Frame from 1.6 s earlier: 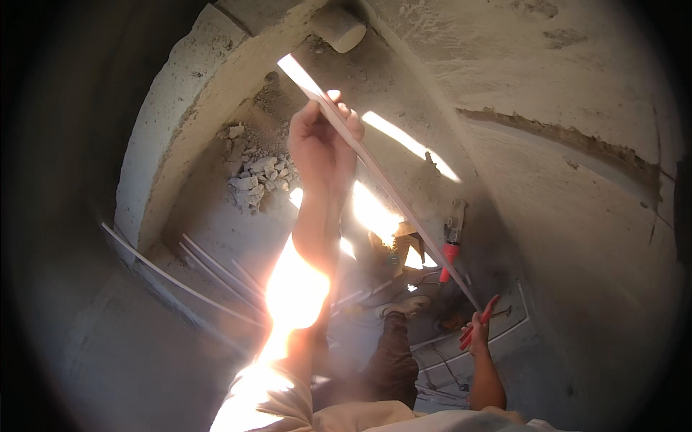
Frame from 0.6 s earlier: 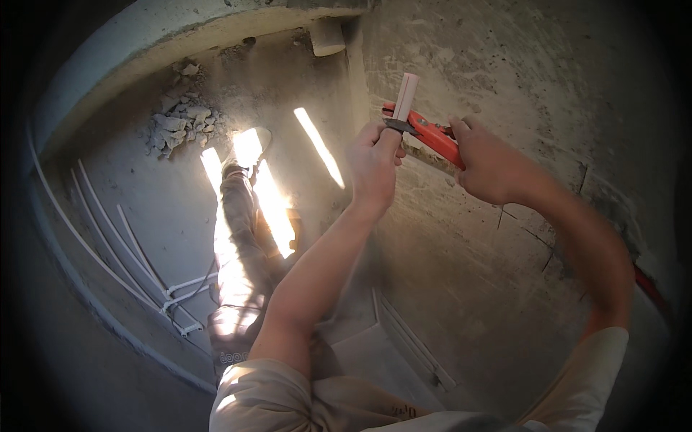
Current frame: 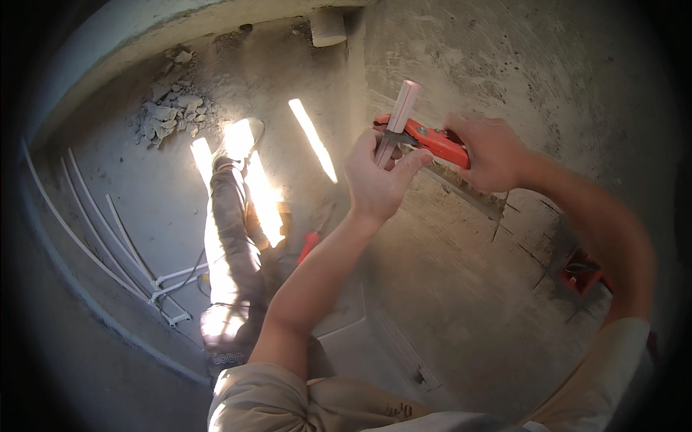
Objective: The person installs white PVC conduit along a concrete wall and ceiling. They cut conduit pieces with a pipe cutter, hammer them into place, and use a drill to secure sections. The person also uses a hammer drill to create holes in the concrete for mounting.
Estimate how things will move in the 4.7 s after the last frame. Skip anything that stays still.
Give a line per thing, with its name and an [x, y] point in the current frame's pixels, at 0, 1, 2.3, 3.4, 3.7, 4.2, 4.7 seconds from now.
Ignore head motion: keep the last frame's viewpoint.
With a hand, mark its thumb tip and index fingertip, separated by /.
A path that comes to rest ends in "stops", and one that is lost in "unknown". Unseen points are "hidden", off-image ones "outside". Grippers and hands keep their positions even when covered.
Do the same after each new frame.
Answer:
white pipe assembly with tee fitting: [396, 124] [295, 264] [354, 332] [317, 301] [331, 276] [347, 265] [339, 283]
red pipe cutter: [428, 139] [351, 292] [304, 375] [362, 351] [333, 342] [261, 314] [278, 323]
left hand: [426, 152]/[402, 137] [219, 119]/[219, 139] [315, 347]/[317, 351] [324, 293]/[320, 287] [336, 268]/[334, 261] [347, 250]/[347, 244] [335, 279]/[330, 269]
right hand: [464, 161]/[452, 137] [323, 283]/[318, 282] [297, 371]/[298, 366] [373, 352]/[371, 351] [330, 332]/[329, 333] [252, 312]/[256, 317] [339, 312]/[344, 311]

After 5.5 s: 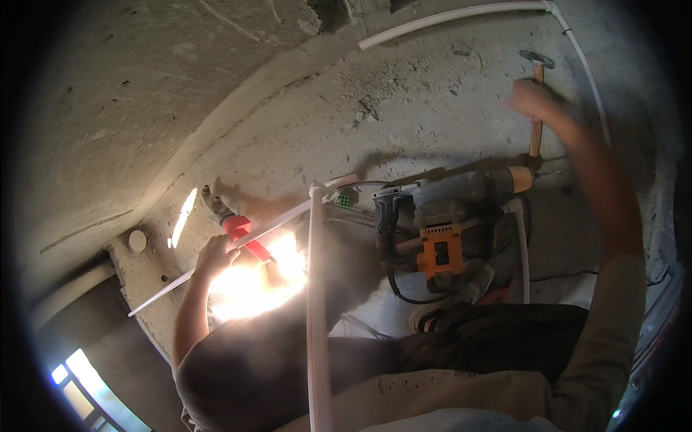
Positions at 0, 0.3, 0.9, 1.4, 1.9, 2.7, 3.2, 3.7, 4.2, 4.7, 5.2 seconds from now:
white pipe assembly with tee fitting: [316, 194] [323, 194] [323, 194] [323, 194] [323, 194] [323, 194] [323, 194] [323, 194] [323, 194] [262, 138] [201, 170]
wooden-handled hammer: [537, 103] [538, 105] [546, 106] [493, 15] [463, 36] outside outside outside [433, 35] stops
long white pipe with elbow: [449, 16] [449, 16] [446, 15] [405, 30] [469, 4] [426, 28] [424, 25] [427, 22] [399, 34] stops
left hand: [236, 252]/[230, 245] [238, 235]/[234, 209] [357, 35]/[359, 44] [370, 42]/[371, 42] [366, 26]/[361, 23] [372, 60]/[368, 49] [373, 56]/[367, 42] [389, 51]/[375, 45] [311, 315]/[341, 274] [121, 329]/[135, 203] [218, 212]/[210, 211]
right hand: [507, 103]/[520, 108] [534, 105]/[538, 103] [534, 88]/[528, 77] outside [450, 59]/[468, 71] outside [423, 2]/[441, 14] outside [453, 101]/[448, 94] [272, 173]/[290, 154] [231, 198]/[239, 175]

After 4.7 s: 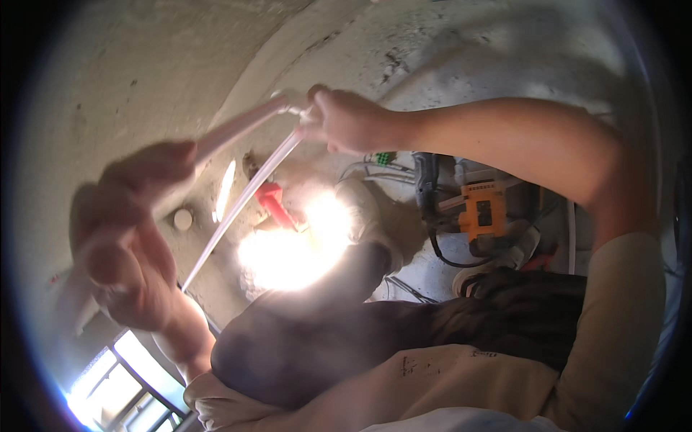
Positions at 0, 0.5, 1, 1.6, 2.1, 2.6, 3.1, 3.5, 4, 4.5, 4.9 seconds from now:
white pipe assembly with tee fitting: [288, 104] [233, 143] [131, 270] [219, 327] [228, 390] [153, 291] [204, 372] [263, 421] [255, 415] [169, 228] [233, 157]
red-handled pipe welding iron: [267, 193] [267, 193] [267, 193] [267, 193] [267, 193] [268, 192] [264, 189] [267, 170] [256, 159] [307, 113] [354, 141]
left hand: [132, 307]/[133, 192] [247, 183]/[239, 182] [171, 245]/[157, 260] [181, 283]/[177, 295] [169, 302]/[154, 330] [160, 253]/[154, 265] [164, 310]/[156, 325] [176, 374]/[167, 388] [186, 361]/[176, 387] [199, 228]/[192, 230] [254, 190]/[226, 164]
right hand: [297, 137]/[316, 116] [247, 168]/[255, 144] outside/[394, 417] [366, 375]/[318, 368] [352, 362]/[303, 354] [289, 228]/[298, 207] [307, 226]/[302, 215] [301, 221]/[299, 208] [265, 211]/[267, 200] [322, 152]/[329, 148] [394, 196]/[388, 185]

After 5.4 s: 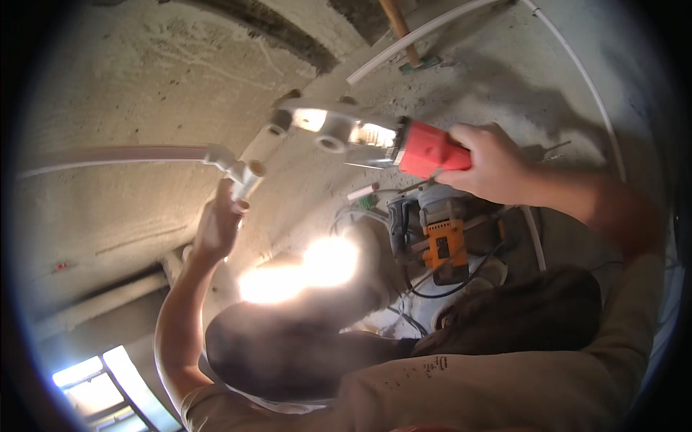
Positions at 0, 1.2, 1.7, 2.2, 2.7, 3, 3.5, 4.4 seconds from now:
white pipe assembly with tee fitting: [231, 166] [163, 253] [273, 145] [293, 122] [300, 118] stops
red-handled pipe welding iron: [384, 140] [352, 207] [372, 176] [379, 162] [382, 166] [382, 167] [384, 171] [383, 147]
long white pipe with elbow: [422, 31] [422, 31] [422, 31] [422, 31] [422, 31] [422, 31] [422, 31] [409, 49]
left hand: [241, 201]/[238, 183] [218, 238]/[204, 222] [284, 157]/[281, 159] [307, 130]/[306, 131] [316, 125]/[314, 127] [315, 126]/[313, 127] [316, 122]/[314, 128] [311, 132]/[311, 133]
right hand: [445, 171]/[450, 149] [385, 241]/[384, 227] [397, 218]/[397, 206] [397, 205]/[402, 200] [399, 207]/[402, 203] [397, 206]/[399, 197] [393, 207]/[398, 195] [385, 83]/[390, 68]

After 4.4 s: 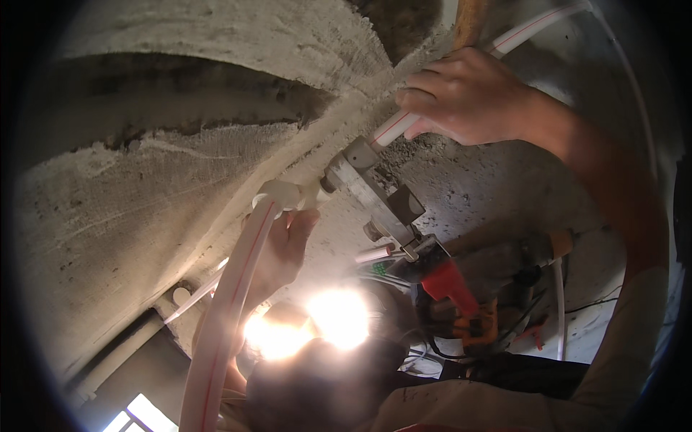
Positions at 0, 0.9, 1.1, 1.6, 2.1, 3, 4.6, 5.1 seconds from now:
white pipe assembly with tee fitting: [281, 195] [284, 190] [285, 187] [282, 192] [279, 191] [277, 179] [279, 166] [226, 238]
red-handled pipe welding iron: [419, 254] [419, 254] [419, 254] [419, 254] [419, 254] [419, 254] [401, 234] [362, 286]
long white pipe with elbow: [460, 76] [461, 75] [462, 76] [462, 76] [466, 75] [504, 104] stops
left hand: [303, 214]/[302, 213] [302, 213]/[304, 208] [304, 206]/[307, 203] [308, 208]/[310, 204] [304, 209]/[306, 207] [305, 201]/[305, 213] [309, 182]/[300, 195] [254, 249]/[255, 248]
right hand: [415, 131]/[425, 105] [408, 135]/[417, 109] [408, 136]/[419, 108] [407, 136]/[418, 111] [407, 132]/[418, 112] [449, 187]/[440, 168] [415, 286]/[434, 288] [378, 328]/[383, 325]

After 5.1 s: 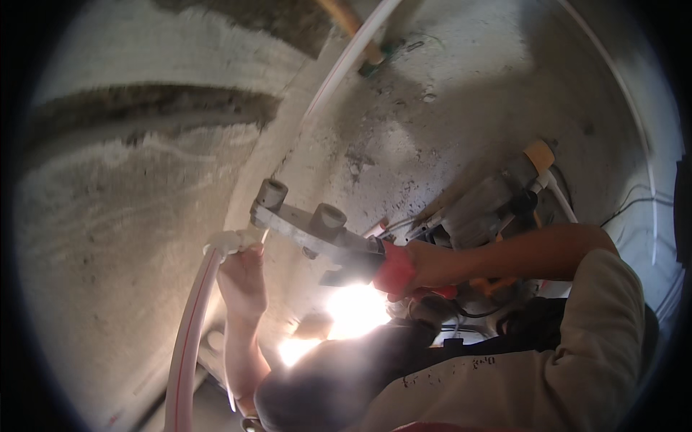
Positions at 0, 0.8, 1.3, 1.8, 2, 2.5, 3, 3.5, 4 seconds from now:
white pipe assembly with tee fitting: [227, 242] [268, 229] [272, 148] [270, 142] [264, 142] [261, 141] [265, 139] [264, 136] [269, 135]
red-handled pipe welding iron: [357, 257] [507, 124] [486, 119] [446, 132] stops
long white pipe with elbow: [353, 52] [353, 52] [353, 52] [350, 49] [349, 54] [343, 60] [338, 66] [343, 55] [344, 53]
left hand: [252, 246]/[254, 247] [292, 232]/[299, 240] [294, 157]/[290, 183] [290, 149]/[292, 176] [286, 152]/[284, 184] [283, 145]/[284, 187] [287, 145]/[286, 186] [287, 140]/[291, 179] [296, 143]/[300, 176]
right hand: [384, 294]/[393, 294] [490, 186]/[496, 186] [476, 161]/[474, 174] [349, 84]/[333, 76] [342, 97]/[332, 81] [342, 96]/[345, 83] [339, 99]/[342, 81] [333, 107]/[334, 90] [336, 106]/[336, 99]

